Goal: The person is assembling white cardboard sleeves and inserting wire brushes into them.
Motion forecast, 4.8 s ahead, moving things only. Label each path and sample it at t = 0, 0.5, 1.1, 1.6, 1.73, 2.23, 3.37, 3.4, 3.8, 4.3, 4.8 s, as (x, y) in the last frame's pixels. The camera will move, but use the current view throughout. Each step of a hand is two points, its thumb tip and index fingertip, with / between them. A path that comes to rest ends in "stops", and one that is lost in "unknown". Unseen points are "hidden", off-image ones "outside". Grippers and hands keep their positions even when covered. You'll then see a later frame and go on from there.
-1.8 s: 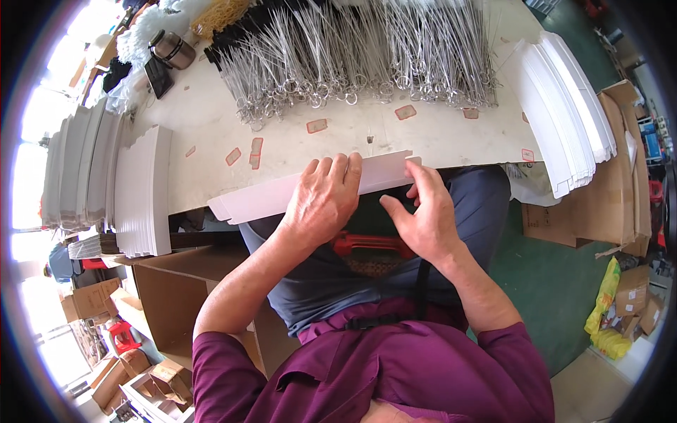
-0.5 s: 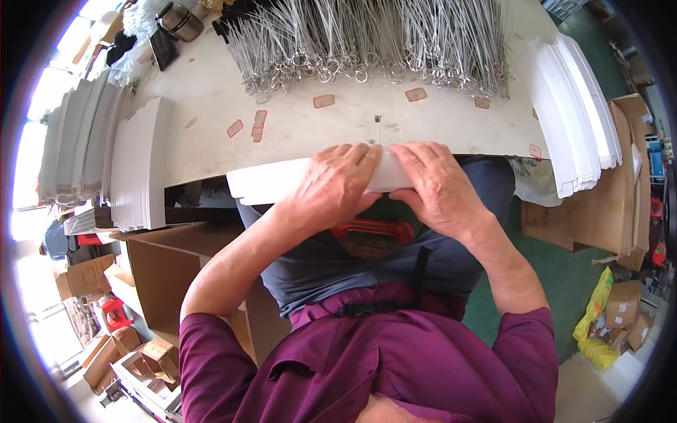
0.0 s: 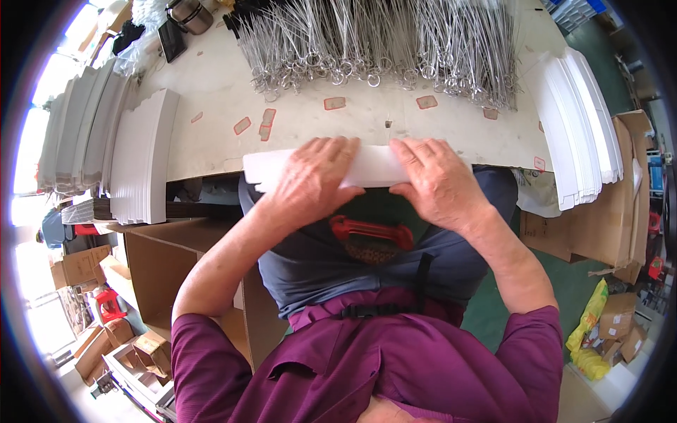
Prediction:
white cardboard sleeve: (358, 167) (353, 135) (362, 145) (333, 202) (337, 210) (340, 210) (348, 236) (349, 236) (350, 233) (351, 238) (350, 241)
left hand: (351, 186)/(350, 138) (347, 154)/(336, 112) (312, 175)/(294, 122) (347, 219)/(343, 178) (366, 226)/(361, 192) (360, 224)/(346, 186) (370, 234)/(372, 197) (370, 233)/(372, 197) (368, 232)/(360, 195) (369, 236)/(361, 203) (366, 240)/(359, 203)
right hand: (399, 186)/(400, 142) (402, 149)/(396, 117) (417, 165)/(428, 117) (410, 191)/(396, 169) (385, 207)/(369, 184) (385, 207)/(398, 177) (378, 220)/(381, 198) (379, 218)/(384, 195) (373, 220)/(375, 201) (374, 210)/(379, 214) (373, 214)/(376, 217)

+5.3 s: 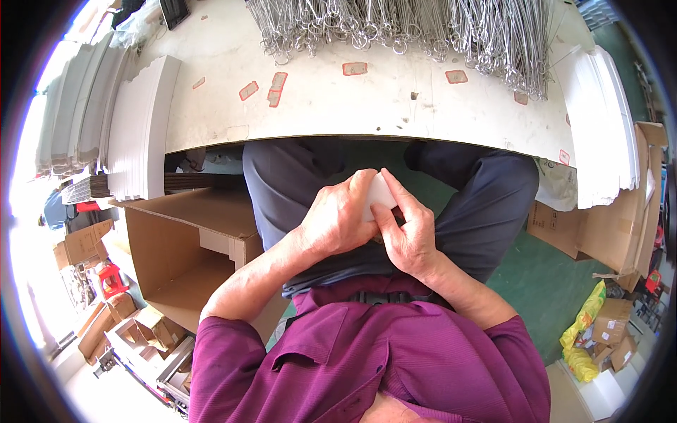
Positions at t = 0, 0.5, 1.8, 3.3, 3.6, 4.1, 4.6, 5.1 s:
white cardboard sleeve: (365, 209) (369, 195) (292, 106) (309, 99) stops
bunch of wire brushes: hidden hidden hidden outside outside (322, 60) (512, 78) (508, 82)
left hand: (377, 215)/(371, 176) (379, 205)/(370, 164) (311, 111)/(306, 73) (220, 8)/(215, 10) (181, 34)/(175, 39) (332, 160)/(325, 157) (418, 66)/(415, 59) (416, 67)/(414, 64)
right hand: (374, 207)/(382, 173) (384, 185)/(386, 157) (393, 114)/(398, 79) (273, 51)/(274, 19) (254, 36)/(270, 12) outside/(275, 6) (514, 80)/(490, 74) (507, 91)/(483, 88)

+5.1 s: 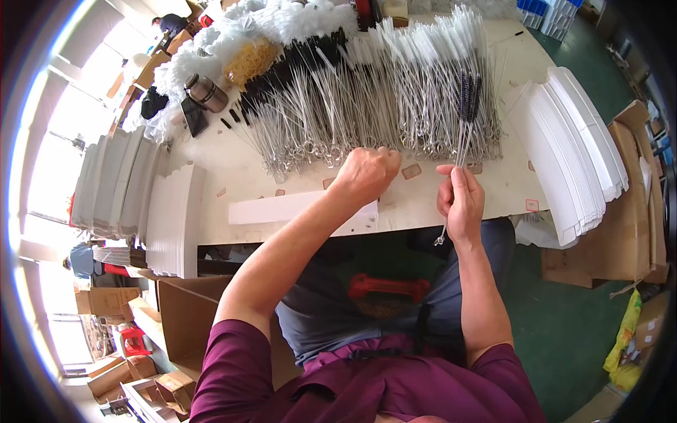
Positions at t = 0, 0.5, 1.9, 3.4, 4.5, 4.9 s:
bunch of wire brushes: (459, 159) (453, 157) (289, 108) (342, 235) (365, 229) (375, 236)
left hand: (386, 166)/(384, 164) (364, 130)/(361, 124) (246, 165)/(252, 172) (281, 212)/(289, 199) (285, 198)/(287, 193) (328, 244)/(321, 229)
right hand: (459, 168)/(439, 171) (450, 164)/(432, 170) (315, 124)/(322, 135) (366, 241)/(356, 259) (386, 254)/(379, 257) (392, 259)/(385, 270)

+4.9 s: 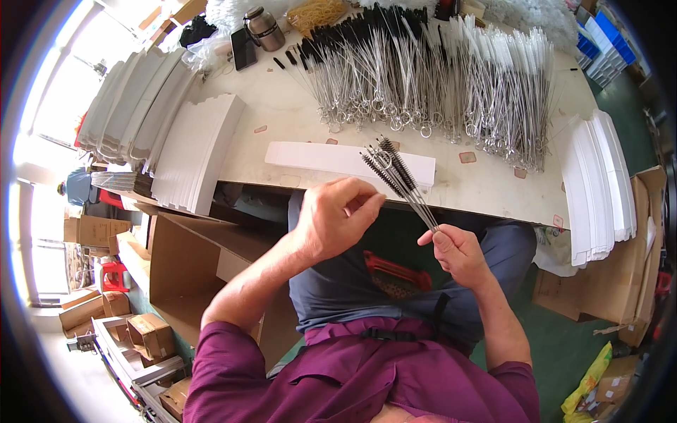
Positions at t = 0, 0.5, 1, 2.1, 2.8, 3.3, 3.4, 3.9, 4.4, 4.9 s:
white cardboard sleeve: (349, 162) (349, 162) (349, 166) (255, 154) (287, 162) (339, 182) (341, 198) (331, 238) (335, 243) (340, 246)
bunch of wire brushes: (421, 209) (415, 217) (458, 203) (392, 231) (392, 233) (429, 221) (428, 226) (413, 225) (410, 231) (412, 236)
left hand: (382, 203)/(379, 187) (417, 209)/(424, 214) (346, 193)/(338, 149) (255, 135)/(273, 121) (293, 152)/(314, 140) (368, 239)/(372, 221) (374, 261)/(381, 229) (363, 246)/(367, 221) (371, 247)/(370, 218) (377, 252)/(374, 223)
right hand: (433, 235)/(421, 245) (426, 238)/(419, 224) (465, 221)/(456, 212) (410, 255)/(404, 244) (415, 250)/(405, 243) (413, 224)/(400, 216) (415, 229)/(402, 222) (438, 217)/(448, 195) (431, 217)/(423, 211) (424, 221)/(419, 213)

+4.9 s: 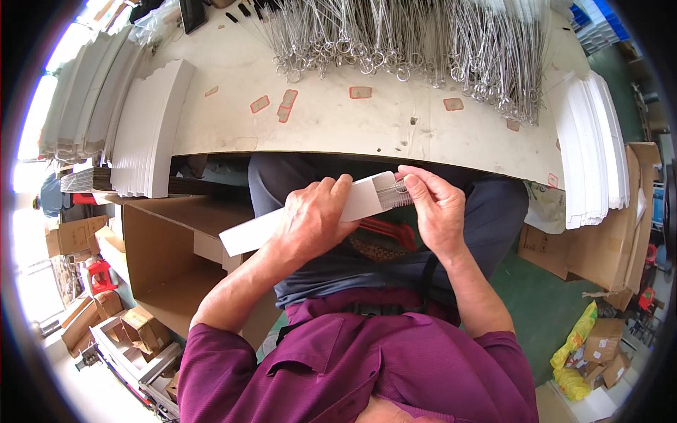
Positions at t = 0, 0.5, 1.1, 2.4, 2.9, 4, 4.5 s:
white cardboard sleeve: (309, 215) (316, 222) (338, 226) (350, 228) (349, 225) (194, 117) hidden
left hand: (353, 215)/(347, 182) (364, 221)/(349, 191) (369, 230)/(364, 183) (372, 229)/(361, 193) (366, 227)/(355, 191) (206, 128)/(197, 121) (187, 106)/(177, 87)
right hand: (405, 179)/(399, 169) (377, 206)/(386, 172) (382, 210)/(373, 200) (377, 202)/(379, 210) (372, 210)/(371, 196) (410, 151)/(405, 145) (521, 162)/(528, 155)

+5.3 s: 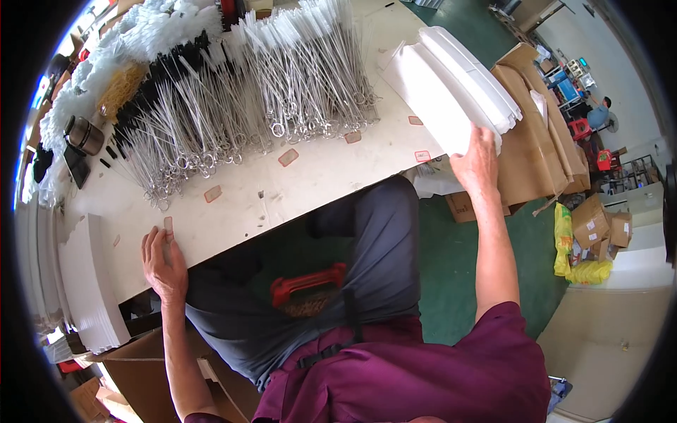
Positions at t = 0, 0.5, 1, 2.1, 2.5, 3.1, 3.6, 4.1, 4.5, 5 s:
white cardboard sleeve: (439, 100) (252, 199) (229, 243) (217, 247) (223, 250) (227, 243) (223, 218) (234, 223) (245, 239) (230, 284)
left hand: (169, 244)/(161, 231) (257, 258)/(245, 219) (265, 245)/(254, 202) (266, 244)/(256, 204) (268, 244)/(258, 207) (253, 251)/(238, 214) (239, 229)/(219, 194) (228, 257)/(191, 217) (224, 268)/(194, 240) (267, 281)/(245, 258)
right hand: (460, 151)/(474, 124) (349, 221)/(331, 180) (312, 221)/(298, 191) (297, 208)/(291, 213) (292, 236)/(281, 195) (280, 236)/(264, 198) (279, 209)/(262, 180) (298, 222)/(284, 176) (311, 218)/(295, 191) (277, 264)/(264, 236)

